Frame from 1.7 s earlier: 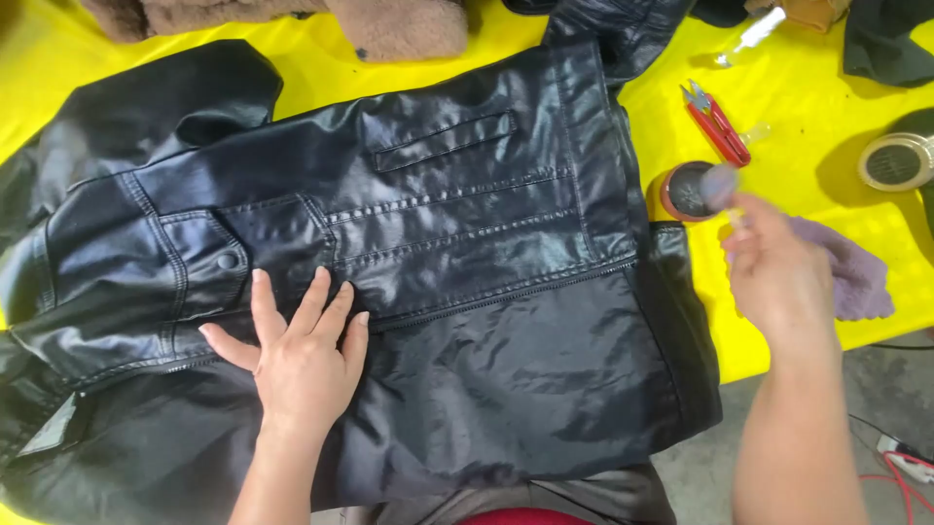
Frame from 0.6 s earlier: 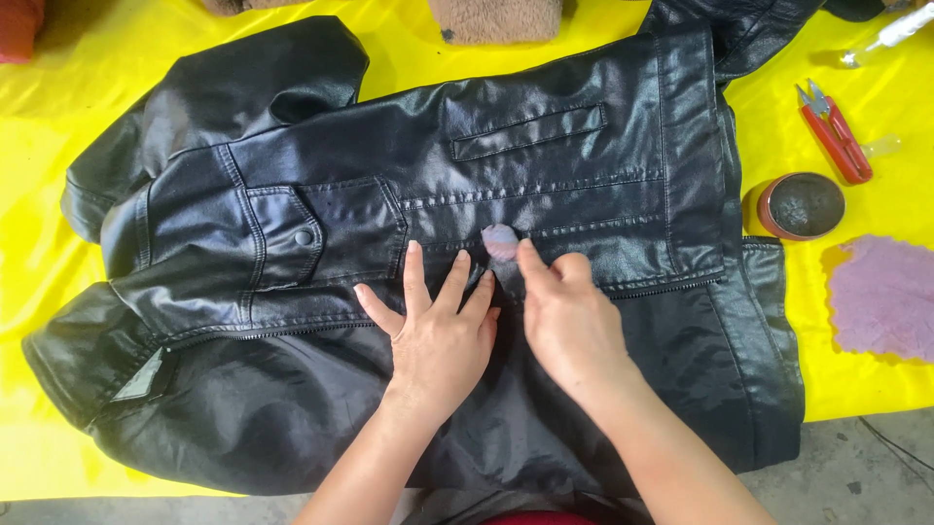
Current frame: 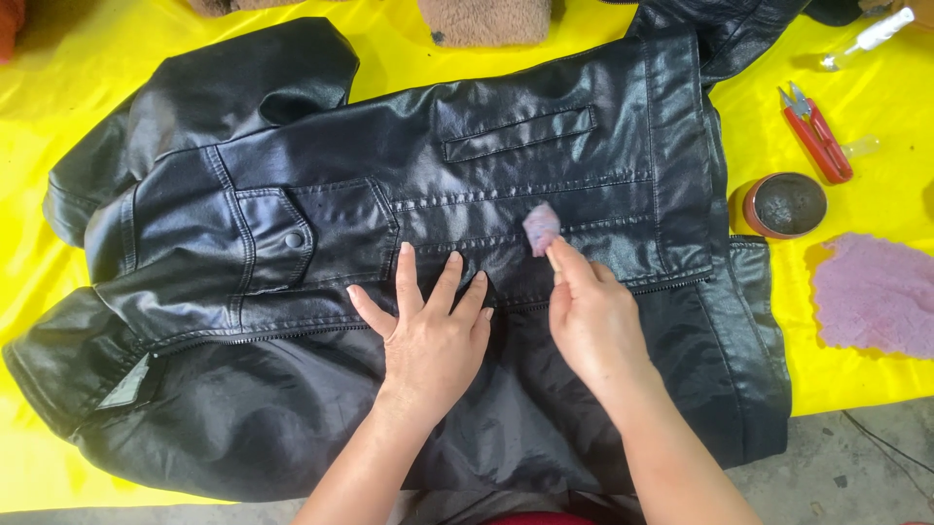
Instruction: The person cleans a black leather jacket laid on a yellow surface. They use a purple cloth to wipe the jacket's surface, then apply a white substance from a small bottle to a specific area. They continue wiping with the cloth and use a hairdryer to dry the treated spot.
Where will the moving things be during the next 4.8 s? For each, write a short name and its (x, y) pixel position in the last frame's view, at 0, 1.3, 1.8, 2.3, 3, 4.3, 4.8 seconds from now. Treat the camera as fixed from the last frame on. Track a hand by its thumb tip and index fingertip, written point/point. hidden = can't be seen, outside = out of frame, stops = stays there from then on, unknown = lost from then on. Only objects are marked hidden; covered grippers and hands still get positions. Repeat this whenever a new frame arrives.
purple cloth swab on a wooden stick: (541, 229) (575, 239) (801, 210) (796, 206) (575, 330) (564, 334) (623, 261)
left hand: (480, 306)/(481, 281) (481, 305)/(482, 282) (482, 305)/(483, 282) (483, 306)/(484, 283) (554, 349)/(566, 299) (558, 353)/(570, 314) (535, 312)/(528, 260)
right hand: (560, 282)/(553, 239) (603, 281)/(593, 254) (851, 252)/(845, 239) (842, 249)/(829, 229) (628, 366)/(615, 314) (593, 380)/(585, 314) (658, 323)/(647, 265)

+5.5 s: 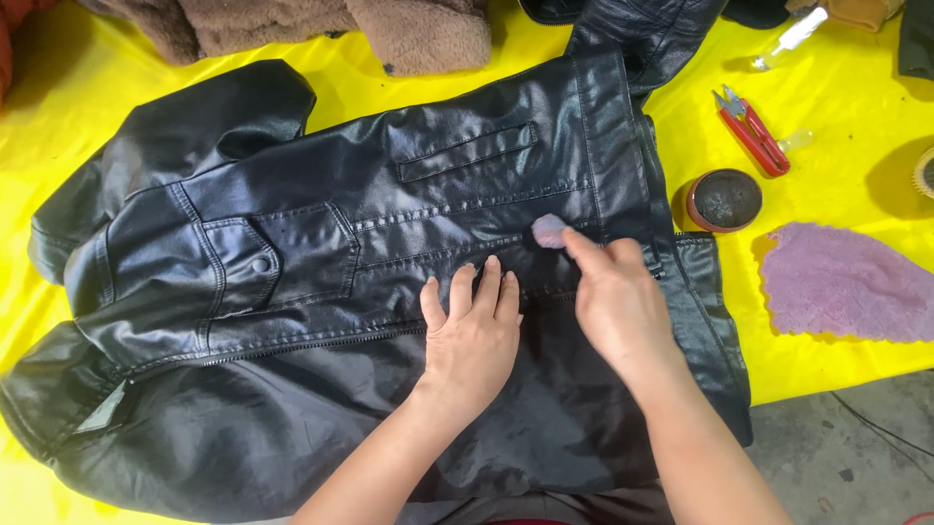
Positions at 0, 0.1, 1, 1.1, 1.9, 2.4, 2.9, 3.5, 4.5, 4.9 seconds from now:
purple cloth swab on a wooden stick: (550, 232) (571, 225) (575, 222) (594, 219) (599, 222) (574, 229) (723, 200) (540, 234) (572, 228) (566, 226)
left hand: (517, 315)/(508, 280) (516, 314)/(508, 280) (514, 312)/(510, 279) (514, 312)/(510, 279) (549, 303)/(546, 267) stops
right hand: (588, 272)/(568, 236) (606, 269)/(585, 227) (609, 271)/(589, 229) (628, 268)/(609, 223) (623, 274)/(600, 235) (606, 280)/(580, 236) (760, 239)/(740, 207) (577, 277)/(551, 249) (602, 274)/(581, 241) (591, 274)/(568, 231)

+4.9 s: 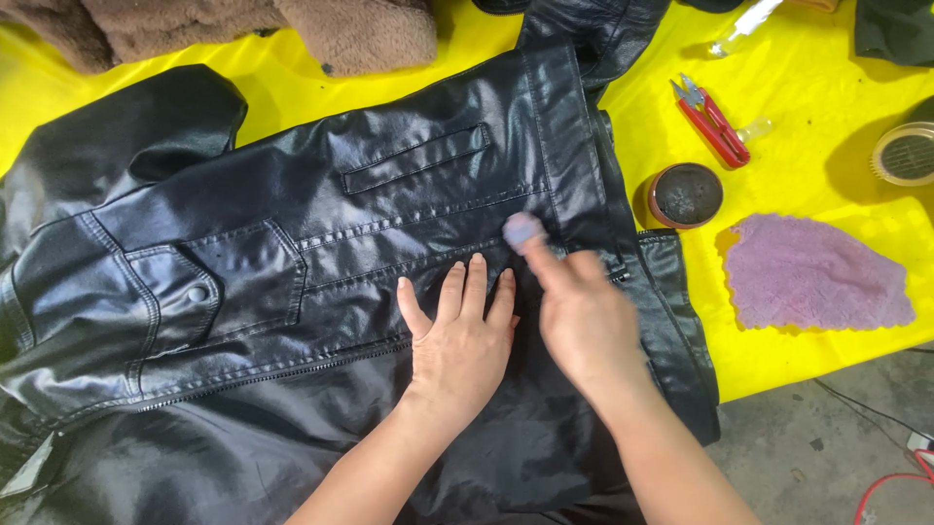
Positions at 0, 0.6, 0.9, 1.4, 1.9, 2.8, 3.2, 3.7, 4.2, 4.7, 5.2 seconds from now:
purple cloth swab on a wooden stick: (525, 233) (684, 195) stops
small clear spray bottle with white top: (746, 25) (746, 25) (746, 25) (670, 135) (541, 256) (563, 247) (551, 255) (574, 245) (580, 243) (493, 268) (490, 260)
left hand: (510, 317)/(505, 277) (519, 346)/(513, 290) (503, 393)/(492, 347) (491, 355)/(487, 310) (516, 343)/(502, 290) (516, 339)/(503, 289) (518, 341)/(504, 288) (519, 340)/(506, 289) stops
right hand: (553, 283)/(527, 239) (730, 219)/(727, 185) (727, 38)/outside (668, 148)/(683, 76) (524, 262)/(518, 235) (547, 259)/(545, 226) (538, 261)/(532, 231) (554, 252)/(556, 222) (560, 251)/(563, 220) (488, 271)/(474, 251) (481, 266)/(470, 245)

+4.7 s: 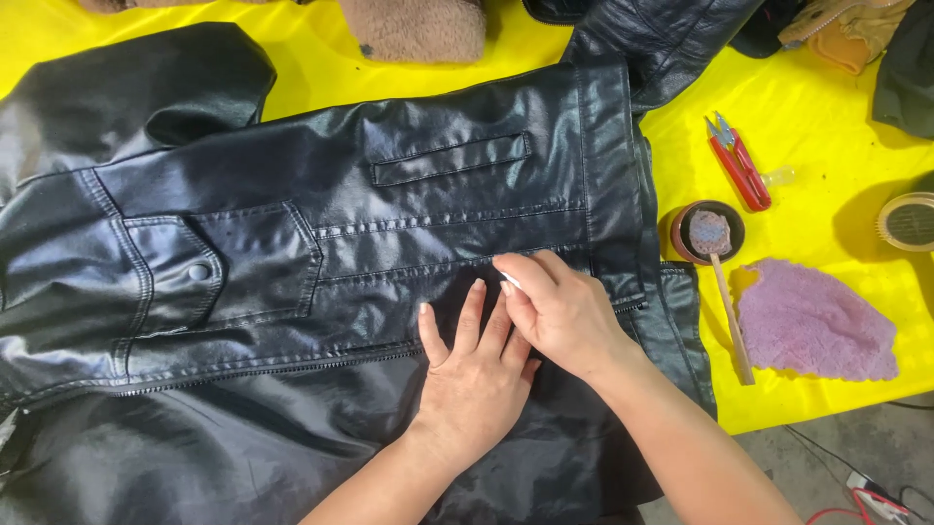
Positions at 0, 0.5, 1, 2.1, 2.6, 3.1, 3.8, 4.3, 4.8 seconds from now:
small clear spray bottle with white top: (515, 281) (514, 273) (616, 264) (563, 267) (610, 265) (583, 274) (585, 266) (847, 140) (804, 94)
right hand: (514, 285)/(502, 263) (508, 280)/(500, 257) (597, 268)/(602, 239) (552, 271)/(548, 243) (596, 270)/(597, 240) (573, 274)/(567, 252) (572, 273)/(569, 248) (827, 141)/(848, 126) (802, 86)/(816, 81)

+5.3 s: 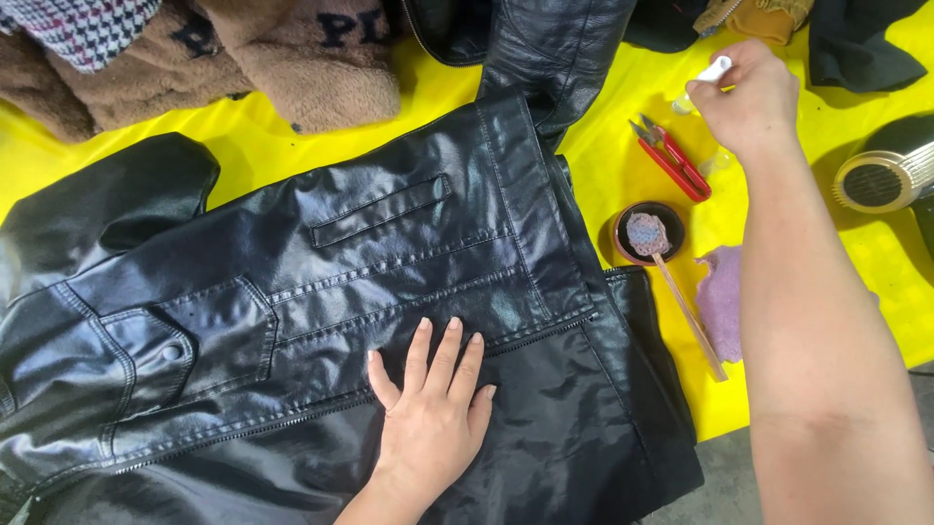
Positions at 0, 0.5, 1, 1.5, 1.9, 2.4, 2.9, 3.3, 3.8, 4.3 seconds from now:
purple cloth swab on a wooden stick: (648, 235) (648, 235) (658, 233) (513, 349) (446, 446) (426, 439) (424, 397) (415, 391) (448, 402) (415, 326)
left hand: (488, 386)/(476, 339) (487, 385)/(476, 340) (488, 389)/(474, 343) (441, 393)/(453, 349) (417, 455)/(452, 413) (404, 451)/(416, 421) (422, 401)/(424, 373) (419, 412)/(415, 373) (441, 412)/(444, 375) (411, 384)/(409, 345)
right hand: (696, 80)/(714, 66) (728, 203)/(764, 164) (676, 302)/(685, 283) (569, 402)/(570, 379) (510, 457)/(507, 442) (474, 482)/(450, 411) (496, 428)/(447, 401) (489, 428)/(435, 402) (483, 436)/(467, 387) (455, 360)/(424, 328)

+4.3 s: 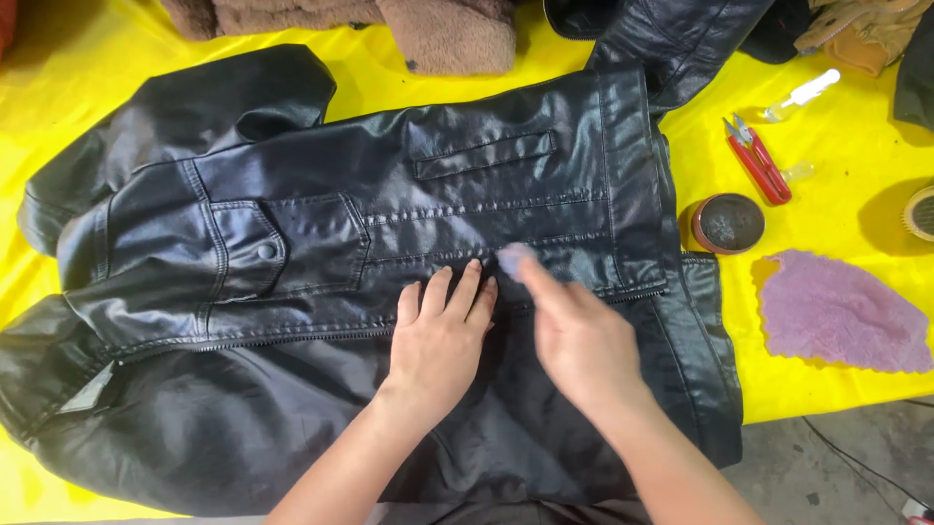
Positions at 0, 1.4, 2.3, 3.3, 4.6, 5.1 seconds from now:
purple cloth swab on a wooden stick: (515, 261) (518, 249) (549, 243) (642, 233) (591, 245) (591, 251)
left hand: (485, 322)/(488, 286) (481, 325)/(484, 292) (527, 314)/(524, 280) (553, 320)/(543, 273) (586, 327)/(572, 278) (567, 350)/(559, 273)
right hand: (543, 301)/(523, 264) (541, 293)/(523, 257) (577, 286)/(564, 250) (666, 280)/(656, 237) (614, 285)/(599, 248) (616, 291)/(609, 248)

